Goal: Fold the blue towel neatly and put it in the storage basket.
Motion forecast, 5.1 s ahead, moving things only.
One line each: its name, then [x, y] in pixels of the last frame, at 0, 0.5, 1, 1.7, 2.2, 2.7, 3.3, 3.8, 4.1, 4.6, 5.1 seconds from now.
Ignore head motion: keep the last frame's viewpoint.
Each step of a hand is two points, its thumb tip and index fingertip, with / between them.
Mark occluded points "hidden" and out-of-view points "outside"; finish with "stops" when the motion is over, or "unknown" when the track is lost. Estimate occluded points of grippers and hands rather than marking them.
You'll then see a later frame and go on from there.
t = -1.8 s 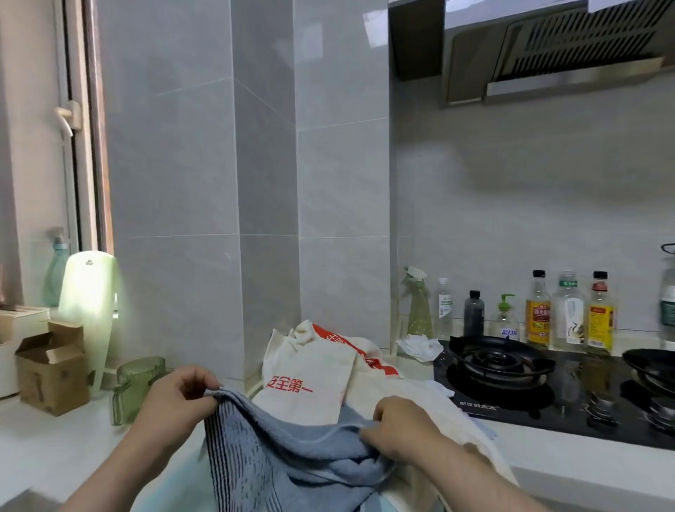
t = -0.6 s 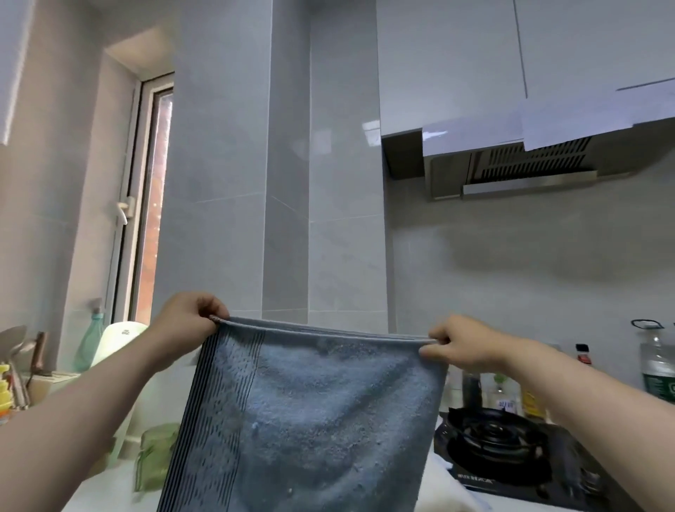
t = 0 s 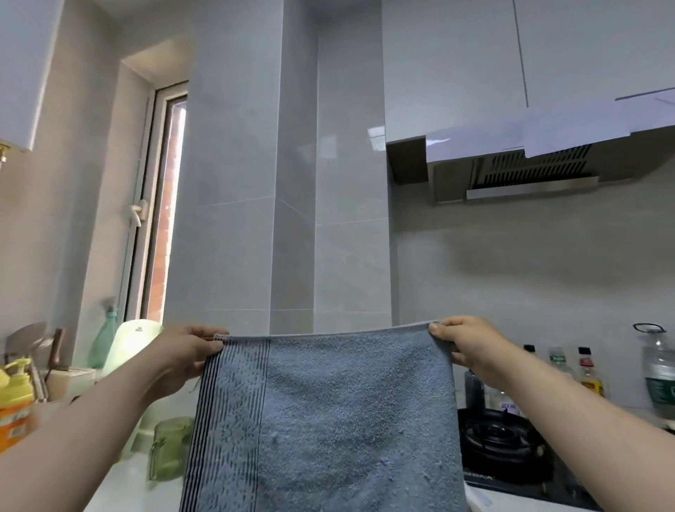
blue towel with dark stripes: [327, 431] [323, 467] [309, 497] [315, 501] [311, 504] [312, 505] [314, 507] [312, 506] [314, 506] [316, 504] [319, 504]
left hand: [215, 352]/[226, 339] [230, 379]/[237, 367] [228, 434]/[232, 426] [220, 510]/[230, 504] [213, 501]/[213, 487] outside outside outside outside outside outside
right hand: [426, 330]/[426, 332] [404, 372]/[399, 370] [389, 422]/[384, 427] outside outside outside outside outside outside outside outside

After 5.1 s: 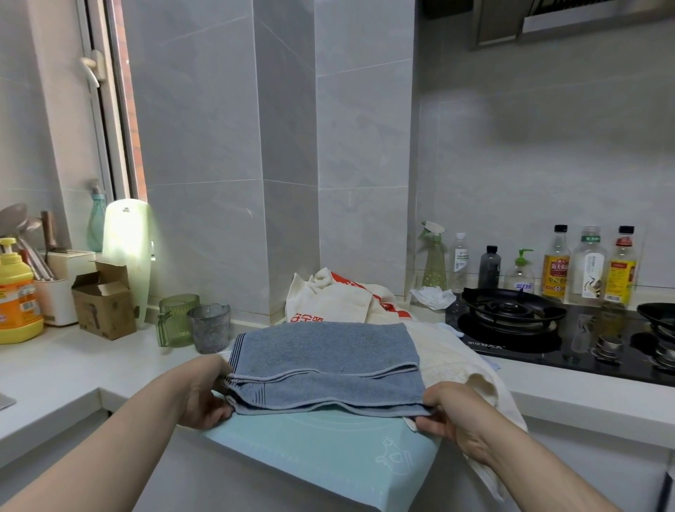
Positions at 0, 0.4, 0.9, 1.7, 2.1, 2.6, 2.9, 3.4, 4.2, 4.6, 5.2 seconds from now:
blue towel with dark stripes: [325, 367] [313, 380] [311, 396] [310, 394] [306, 403] [309, 402] [309, 406] [313, 407] [315, 406] [312, 404] [381, 402]
left hand: [231, 380]/[233, 394] [207, 406]/[204, 408] [205, 413]/[179, 425] [219, 373]/[214, 380] [189, 422]/[185, 425] [215, 383]/[223, 367] [210, 398]/[226, 371] [227, 381]/[225, 347] [299, 422]/[299, 370] [303, 408]/[299, 368] [424, 435]/[392, 367]
right hand: [422, 407]/[419, 401] [415, 421]/[424, 420] [425, 446]/[423, 427] [405, 372]/[406, 377] [422, 405]/[416, 400] [397, 375]/[389, 356] [402, 403]/[398, 365] [401, 389]/[397, 366] [412, 401]/[403, 376] [404, 401]/[383, 361] [476, 375]/[445, 329]

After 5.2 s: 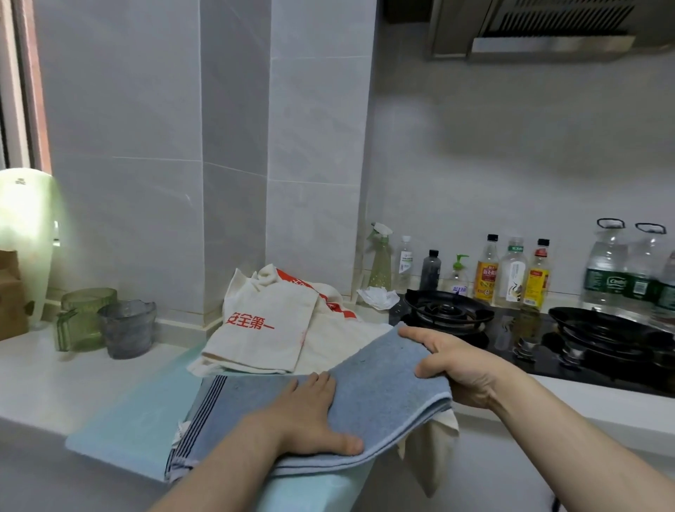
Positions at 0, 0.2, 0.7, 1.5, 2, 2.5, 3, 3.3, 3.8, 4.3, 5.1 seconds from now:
blue towel with dark stripes: [322, 410] [322, 411] [283, 431] [248, 414] [241, 418] [253, 426] [251, 428] [252, 425] [252, 404] [269, 406] [263, 402]
left hand: [365, 444]/[336, 371] [369, 446]/[337, 371] [243, 353]/[276, 380] [212, 395]/[217, 392] [189, 408]/[208, 375] [259, 395]/[261, 374] [245, 405]/[241, 372] [243, 395]/[236, 363] [259, 357]/[267, 340] [244, 364]/[249, 363] [222, 375]/[239, 363]
right hand: [418, 379]/[390, 332] [396, 368]/[376, 320] [264, 374]/[276, 327] [298, 430]/[280, 387] [288, 445]/[265, 403] [281, 380]/[280, 360] [271, 405]/[287, 382] [283, 407]/[293, 415] [288, 393]/[297, 339] [311, 346]/[316, 344] [302, 375]/[301, 360]

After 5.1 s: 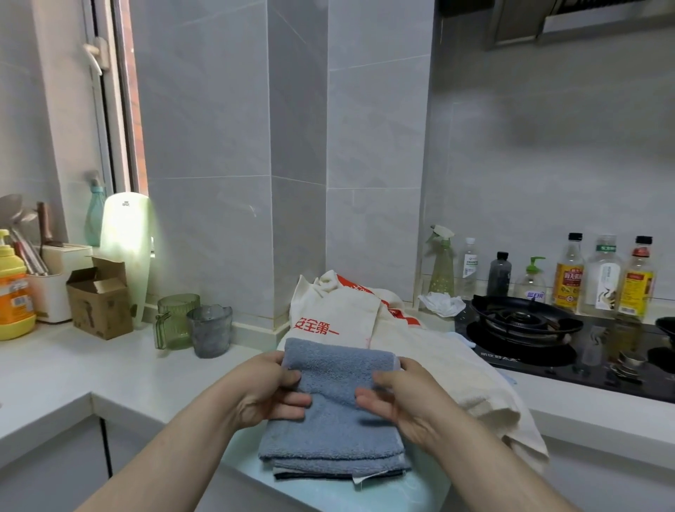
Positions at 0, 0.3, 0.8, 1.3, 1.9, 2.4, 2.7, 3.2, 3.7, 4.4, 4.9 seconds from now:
blue towel with dark stripes: [335, 406] [335, 409] [335, 423] [335, 430] [336, 430] [333, 433] [338, 435] [329, 384] stops
left hand: [296, 378]/[310, 367] [289, 393]/[302, 370] [283, 423]/[292, 409] [298, 416]/[291, 411] [298, 410]/[310, 406] [299, 422]/[294, 385] [302, 433]/[298, 404] [293, 365]/[300, 362] [286, 384]/[284, 348] stops
right hand: [373, 382]/[371, 367] [372, 399]/[367, 375] [398, 434]/[375, 405] [374, 417]/[376, 411] [364, 410]/[358, 408] [364, 422]/[371, 407] [370, 434]/[381, 408] [366, 357]/[366, 351] [366, 392]/[368, 348] [365, 388]/[369, 348] [367, 384]/[373, 346]

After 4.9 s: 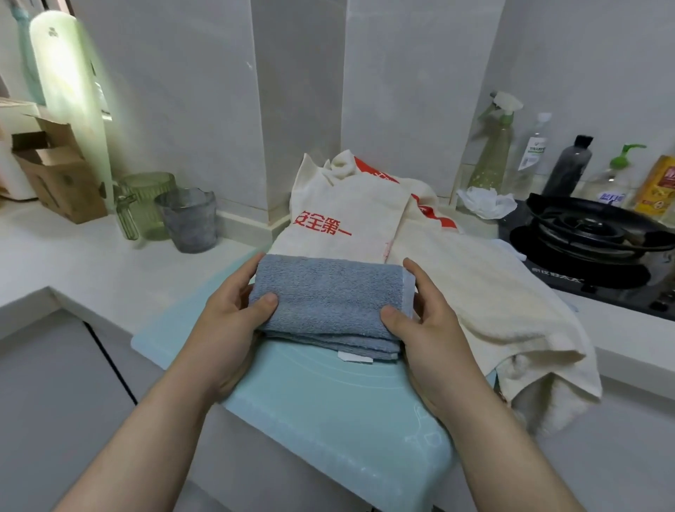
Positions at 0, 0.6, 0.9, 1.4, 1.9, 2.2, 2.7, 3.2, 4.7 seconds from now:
blue towel with dark stripes: [332, 303] [334, 293] [330, 292] [369, 234] [579, 162] outside outside outside outside
left hand: [280, 300]/[278, 256] [281, 287]/[277, 251] [284, 281]/[279, 261] [317, 222]/[306, 201] [516, 118]/[489, 116] outside/[642, 114] outside outside outside
right hand: [384, 308]/[399, 262] [379, 306]/[395, 259] [376, 297]/[389, 262] [433, 237]/[436, 208] [671, 193]/[666, 154] outside outside outside unknown

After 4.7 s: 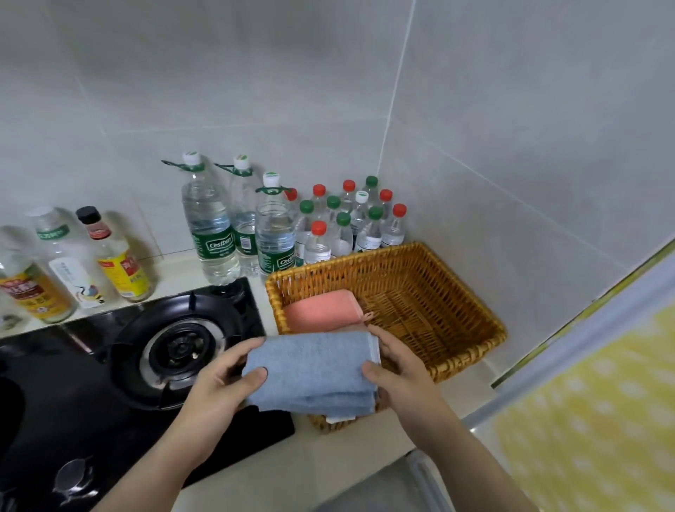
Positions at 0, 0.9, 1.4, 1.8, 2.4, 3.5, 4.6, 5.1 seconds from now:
blue towel with dark stripes: [313, 373] [378, 344] [383, 359] [375, 373] [369, 379] [368, 382] [360, 382] [358, 383]
left hand: [264, 373]/[268, 343] [341, 361]/[339, 344] [356, 372]/[345, 343] [353, 379]/[330, 349] [332, 383]/[307, 361] [362, 351]/[335, 341] [335, 381]/[331, 328] [319, 402]/[330, 335]
right hand: [362, 366]/[358, 328] [405, 329]/[390, 306] [407, 353]/[385, 337] [401, 361]/[382, 352] [393, 370]/[381, 362] [383, 377]/[365, 361] [383, 383]/[347, 329] [386, 388]/[345, 335]

